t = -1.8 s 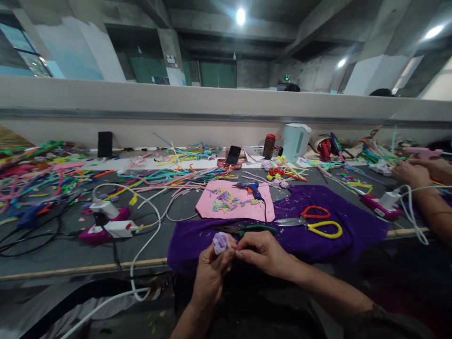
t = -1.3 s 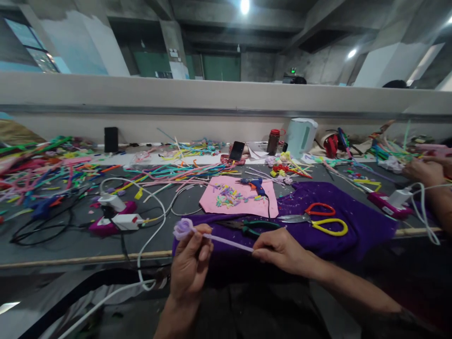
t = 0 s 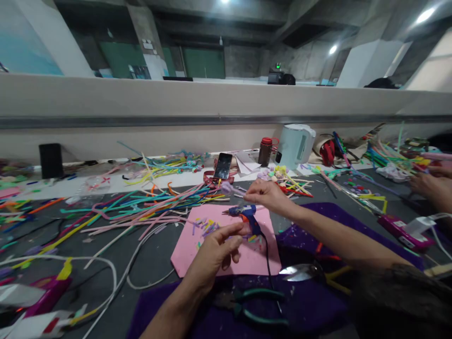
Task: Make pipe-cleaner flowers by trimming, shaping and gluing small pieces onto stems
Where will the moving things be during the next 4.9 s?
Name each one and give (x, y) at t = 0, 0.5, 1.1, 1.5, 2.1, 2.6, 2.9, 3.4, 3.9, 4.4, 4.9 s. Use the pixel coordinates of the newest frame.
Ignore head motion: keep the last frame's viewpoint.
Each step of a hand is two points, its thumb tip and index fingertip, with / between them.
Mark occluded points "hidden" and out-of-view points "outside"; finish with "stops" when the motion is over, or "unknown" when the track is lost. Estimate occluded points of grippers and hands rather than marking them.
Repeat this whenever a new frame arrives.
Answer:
left hand: (244, 235)/(245, 226) (209, 223)/(209, 220) (212, 228)/(215, 224) (214, 228)/(216, 227) (211, 226)/(213, 226) (202, 221)/(205, 219) (197, 221)/(194, 224) (210, 229)/(206, 229) (204, 245)/(202, 232) (225, 298)/(228, 279) (204, 248)/(202, 230)
right hand: (246, 197)/(247, 200) (248, 180)/(251, 181) (246, 185)/(250, 183) (246, 182)/(249, 183) (263, 224)/(266, 228) (267, 232)/(272, 238) (264, 238)/(270, 242) (268, 268)/(273, 270) (294, 257)/(299, 262) (236, 314)/(237, 315) (255, 192)/(254, 194)

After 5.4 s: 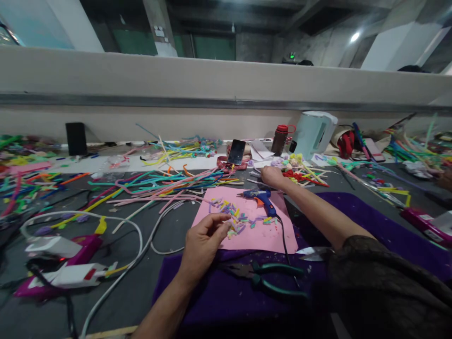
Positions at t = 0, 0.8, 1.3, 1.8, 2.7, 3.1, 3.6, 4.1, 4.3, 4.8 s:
lilac pipe-cleaner stem: hidden (286, 161) (282, 219) (259, 254) (250, 274) (229, 284) (226, 291) (208, 277) (215, 273) (216, 273)
left hand: (230, 225)/(229, 220) (230, 225)/(229, 218) (230, 219)/(226, 209) outside/(264, 325) (238, 220)/(242, 222) (249, 232)/(250, 243) (248, 230)/(247, 235) (227, 218)/(227, 216) (229, 220)/(228, 215) (232, 221)/(234, 217)
right hand: (262, 178)/(263, 176) (289, 149)/(286, 149) (287, 185)/(282, 187) (251, 220)/(253, 222) (248, 222)/(247, 230) (249, 227)/(244, 224) (255, 213)/(252, 217) (275, 206)/(275, 210) (273, 199)/(275, 199) (268, 202)/(275, 209)

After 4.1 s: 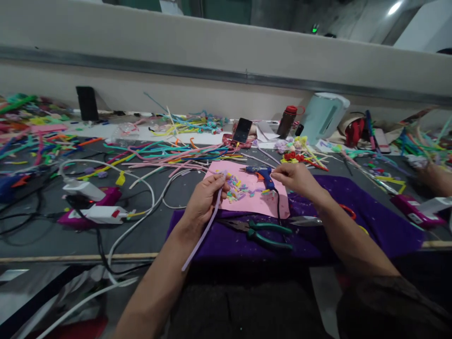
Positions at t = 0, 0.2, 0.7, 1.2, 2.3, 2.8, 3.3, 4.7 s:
left hand: (229, 179)/(229, 180) (230, 181)/(229, 179) (233, 183)/(235, 182) (231, 181)/(234, 182) (230, 181)/(231, 183) (231, 182)/(232, 184) (231, 183)/(232, 184) (246, 192)/(247, 189)
right hand: (272, 177)/(272, 181) (271, 173)/(274, 175) (266, 177)/(272, 183) (267, 180)/(272, 183) (261, 190)/(259, 191) (271, 189)/(267, 187) (265, 190)/(263, 191) (249, 188)/(253, 195)

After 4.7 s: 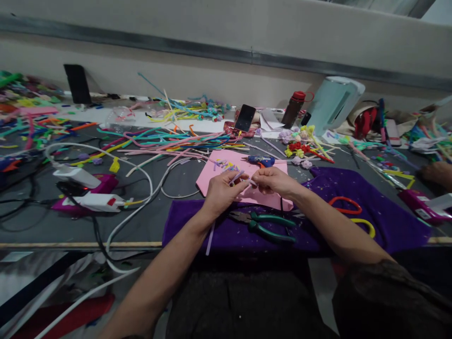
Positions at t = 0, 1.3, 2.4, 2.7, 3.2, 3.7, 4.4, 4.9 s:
left hand: (248, 183)/(249, 179) (240, 178)/(237, 183) (234, 174)/(233, 182) (242, 181)/(241, 178) (239, 183)/(239, 177) (232, 184)/(236, 179) (234, 181)/(235, 179) (238, 180)/(238, 182)
right hand: (252, 179)/(256, 186) (239, 188)/(237, 186) (263, 176)/(266, 176) (257, 178)/(257, 180) (243, 176)/(244, 178) (248, 180)/(242, 181) (245, 183)/(240, 185) (247, 178)/(245, 175)

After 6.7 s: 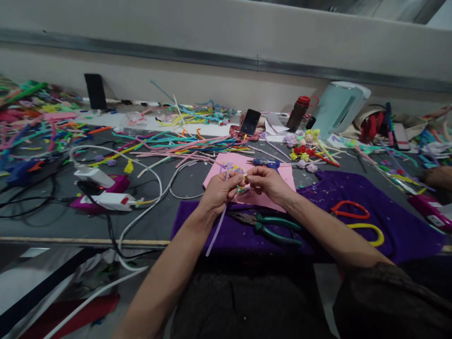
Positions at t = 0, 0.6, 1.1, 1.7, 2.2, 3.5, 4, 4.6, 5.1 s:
blue hot glue gun: (270, 165) (270, 165) (270, 165) (270, 165) (270, 165) (271, 165) (278, 156) (295, 133) (328, 98)
left hand: (245, 176)/(242, 184) (249, 177)/(243, 182) (249, 180)/(246, 188) (250, 182)/(247, 192) (251, 185)/(247, 193) (250, 183)/(244, 188) stops
right hand: (248, 178)/(249, 180) (248, 177)/(249, 179) (249, 185)/(248, 187) (250, 186)/(249, 186) (252, 186)/(252, 188) (269, 174)/(279, 178) (278, 162)/(283, 165) (293, 155)/(298, 153) (339, 120)/(333, 128)

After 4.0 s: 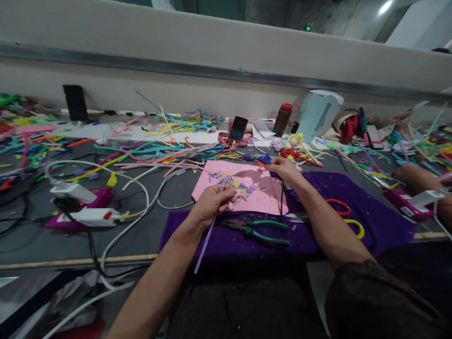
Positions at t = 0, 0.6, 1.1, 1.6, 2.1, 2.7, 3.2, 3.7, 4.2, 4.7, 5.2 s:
blue hot glue gun: (264, 161) (276, 140) (296, 110) (298, 110) (254, 168) (256, 170) (255, 173) (255, 173) (255, 173) (256, 173) (270, 159)
left hand: (237, 190)/(232, 195) (238, 189)/(234, 195) (238, 190)/(232, 196) (238, 190)/(234, 195) (229, 183)/(225, 192) (231, 187)/(229, 193) stops
right hand: (265, 167)/(270, 169) (276, 161)/(281, 158) (308, 129)/(305, 136) (303, 132)/(297, 133) (258, 189)/(254, 182) (257, 188)/(257, 191) (255, 190)/(257, 191) (254, 191)/(258, 194) (254, 192)/(257, 193) (254, 192)/(256, 193) (268, 170)/(270, 174)

